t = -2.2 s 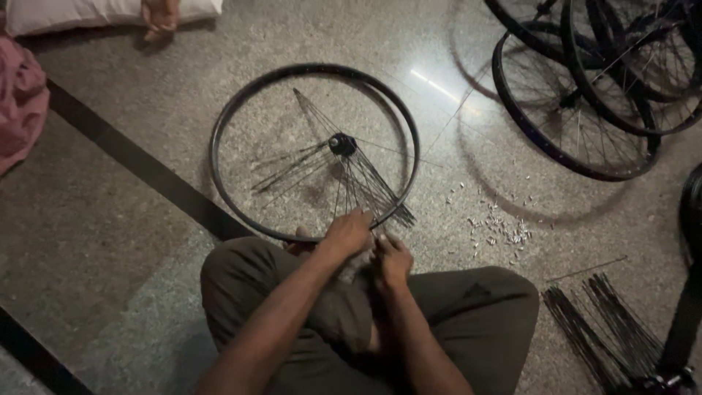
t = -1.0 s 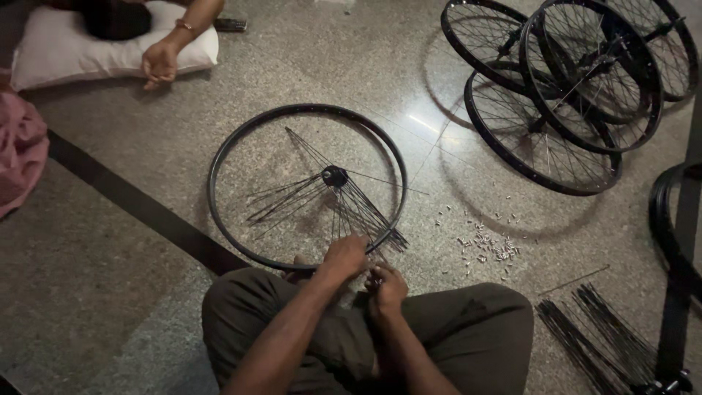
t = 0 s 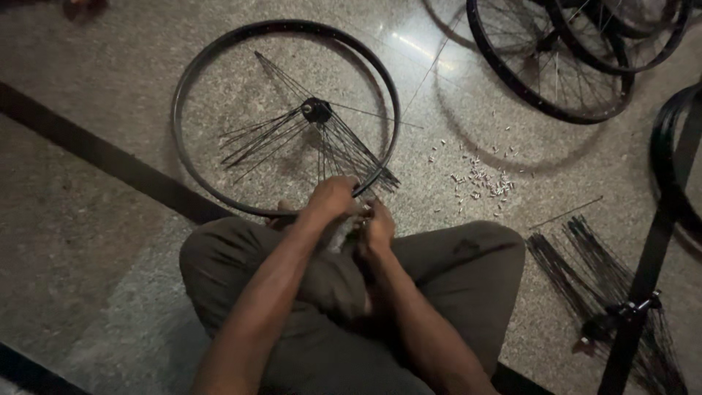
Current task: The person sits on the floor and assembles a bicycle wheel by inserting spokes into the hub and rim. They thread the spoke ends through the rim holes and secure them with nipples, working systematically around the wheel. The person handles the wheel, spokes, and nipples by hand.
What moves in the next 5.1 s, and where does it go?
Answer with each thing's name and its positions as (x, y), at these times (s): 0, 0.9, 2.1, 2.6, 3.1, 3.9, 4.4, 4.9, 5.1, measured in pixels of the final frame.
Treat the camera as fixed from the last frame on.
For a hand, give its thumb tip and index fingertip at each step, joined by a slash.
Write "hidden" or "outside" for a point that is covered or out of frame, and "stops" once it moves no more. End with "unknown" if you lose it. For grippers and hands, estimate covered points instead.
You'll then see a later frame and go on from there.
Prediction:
black wheel hub with spokes: (316, 110) (314, 110) (311, 108) (312, 110) (314, 103) (294, 102) (295, 103) (287, 111) (286, 110)
left hand: (354, 209)/(352, 188) (358, 202)/(351, 192) (324, 179)/(320, 179) (323, 176)/(313, 175) (321, 161)/(314, 160) (319, 163)/(313, 165) (340, 149)/(344, 144) (317, 132)/(316, 132) (316, 130)/(311, 125)
right hand: (373, 203)/(365, 204) (368, 200)/(364, 197) (325, 163)/(326, 174) (326, 156)/(322, 142) (318, 124)/(322, 122) (315, 163)/(314, 160) (342, 129)/(343, 127) (333, 139)/(335, 129) (329, 122)/(336, 109)

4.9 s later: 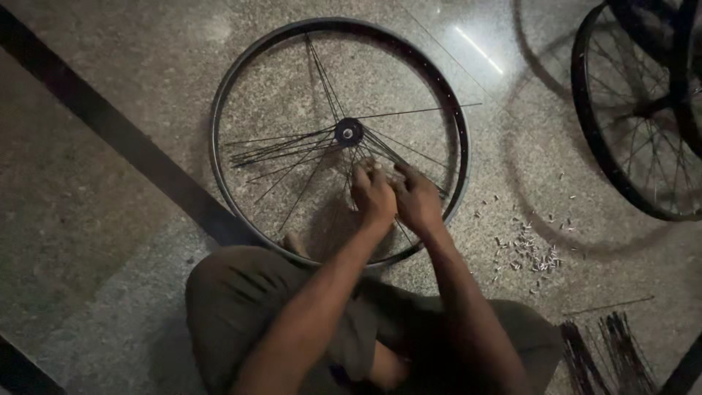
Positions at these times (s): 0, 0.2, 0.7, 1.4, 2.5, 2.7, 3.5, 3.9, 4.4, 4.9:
black wheel hub with spokes: (349, 133) (350, 133) (356, 130) (359, 132) (352, 134) (355, 133) (359, 129) (365, 134) (357, 127) (352, 128)
left hand: (377, 165)/(374, 162) (377, 164)/(371, 154) (380, 166)/(375, 153) (385, 165)/(381, 153) (380, 164)/(381, 155) (379, 163)/(379, 156) (405, 199)/(404, 207) (403, 232)/(394, 237) (399, 225)/(387, 230) (398, 229)/(389, 239)
right hand: (394, 180)/(397, 167) (396, 162)/(407, 148) (394, 141)/(396, 144) (393, 140)/(396, 137) (399, 129)/(395, 124) (402, 136)/(401, 134) (449, 223)/(448, 209) (450, 259)/(449, 244) (435, 246)/(433, 246) (430, 239)/(429, 236)

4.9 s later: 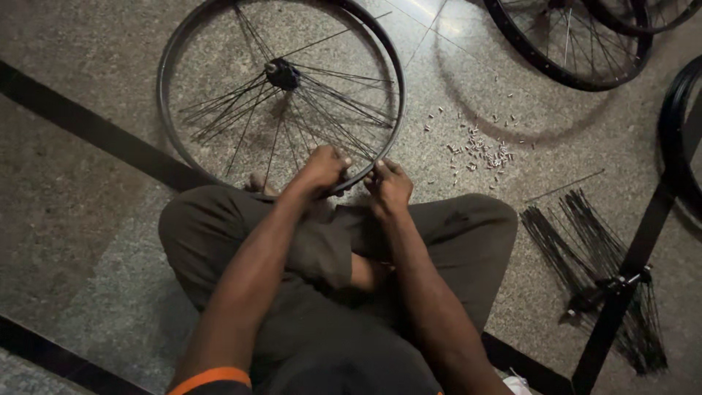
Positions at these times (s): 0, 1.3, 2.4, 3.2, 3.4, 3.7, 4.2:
right hand: (379, 164)/(379, 161) (354, 187)/(355, 182) (352, 185)/(354, 182) (351, 183)/(353, 181) (352, 182)/(354, 179) stops

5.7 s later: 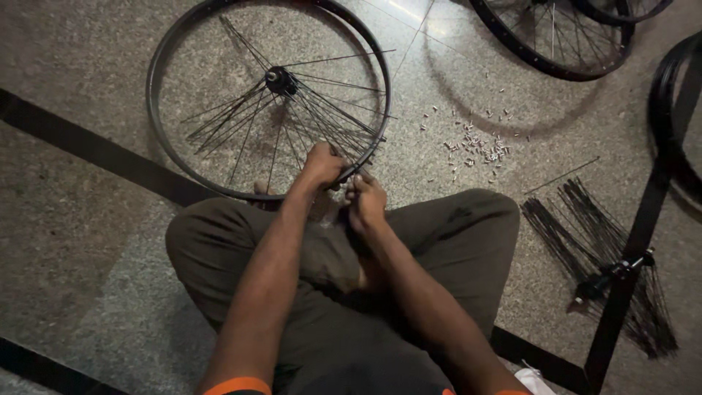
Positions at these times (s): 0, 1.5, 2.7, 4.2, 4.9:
black wheel hub with spokes: (281, 81) (285, 85) (291, 78) stops
right hand: (358, 177)/(356, 175) (384, 172)/(383, 170) (372, 173)/(371, 169) (366, 175)/(362, 174) (364, 173)/(359, 179)

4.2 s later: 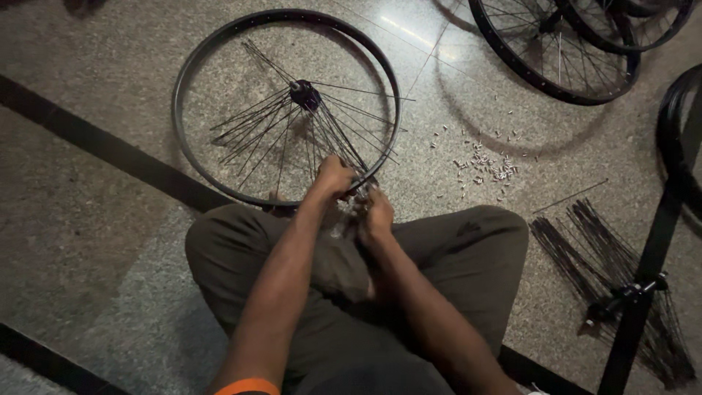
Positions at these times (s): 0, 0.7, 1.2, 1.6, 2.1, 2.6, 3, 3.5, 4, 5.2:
black bicycle wheel rim: (286, 108) (285, 108) (287, 109) (285, 111) (279, 108) (268, 110) (268, 110) (268, 110) (268, 110) (275, 103)
black wheel hub with spokes: (305, 95) (303, 96) (306, 96) (302, 97) (290, 93) (284, 96) (284, 100) (282, 99) (279, 99) (289, 93)
left hand: (351, 171)/(346, 174) (351, 172)/(344, 173) (353, 174)/(344, 173) (347, 172)/(337, 166) (310, 150)/(294, 138) (313, 130)/(310, 134) (315, 129)/(320, 135) (315, 131)/(313, 134) (314, 129)/(316, 134) (342, 170)/(340, 169)
right hand: (369, 189)/(365, 189) (367, 188)/(362, 193) (367, 193)/(367, 189) (386, 188)/(383, 191) (351, 165)/(356, 162) (322, 148)/(329, 148) (322, 147)/(319, 150) (325, 109)/(328, 99) (323, 87)/(328, 89) (392, 175)/(390, 167)

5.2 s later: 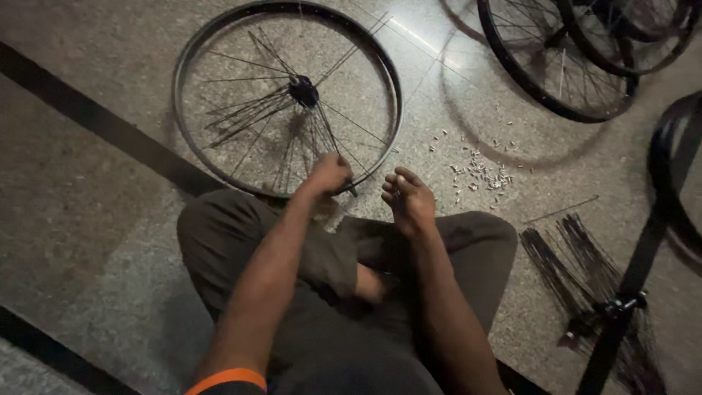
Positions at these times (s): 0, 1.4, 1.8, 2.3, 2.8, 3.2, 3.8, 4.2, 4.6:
black bicycle wheel rim: (288, 100) (296, 101) (295, 102) (295, 104) (301, 117) (301, 117) (298, 114) (299, 120) (294, 116)
black wheel hub with spokes: (303, 91) (307, 91) (307, 90) (307, 95) (314, 103) (314, 102) (313, 98) (311, 101) (301, 94)
left hand: (349, 171)/(346, 170) (359, 173)/(355, 175) (362, 170)/(357, 174) (363, 173)/(357, 173) (367, 183)/(359, 182) (367, 180)/(360, 179) (368, 178)/(359, 179) (360, 177)/(355, 171) (338, 171)/(332, 170)
right hand: (399, 179)/(397, 171) (365, 194)/(363, 187) (362, 190)/(362, 185) (366, 192)/(362, 184) (374, 200)/(375, 192) (375, 198)/(374, 191) (372, 195)/(369, 186) (371, 196)/(368, 193) (391, 190)/(393, 181)

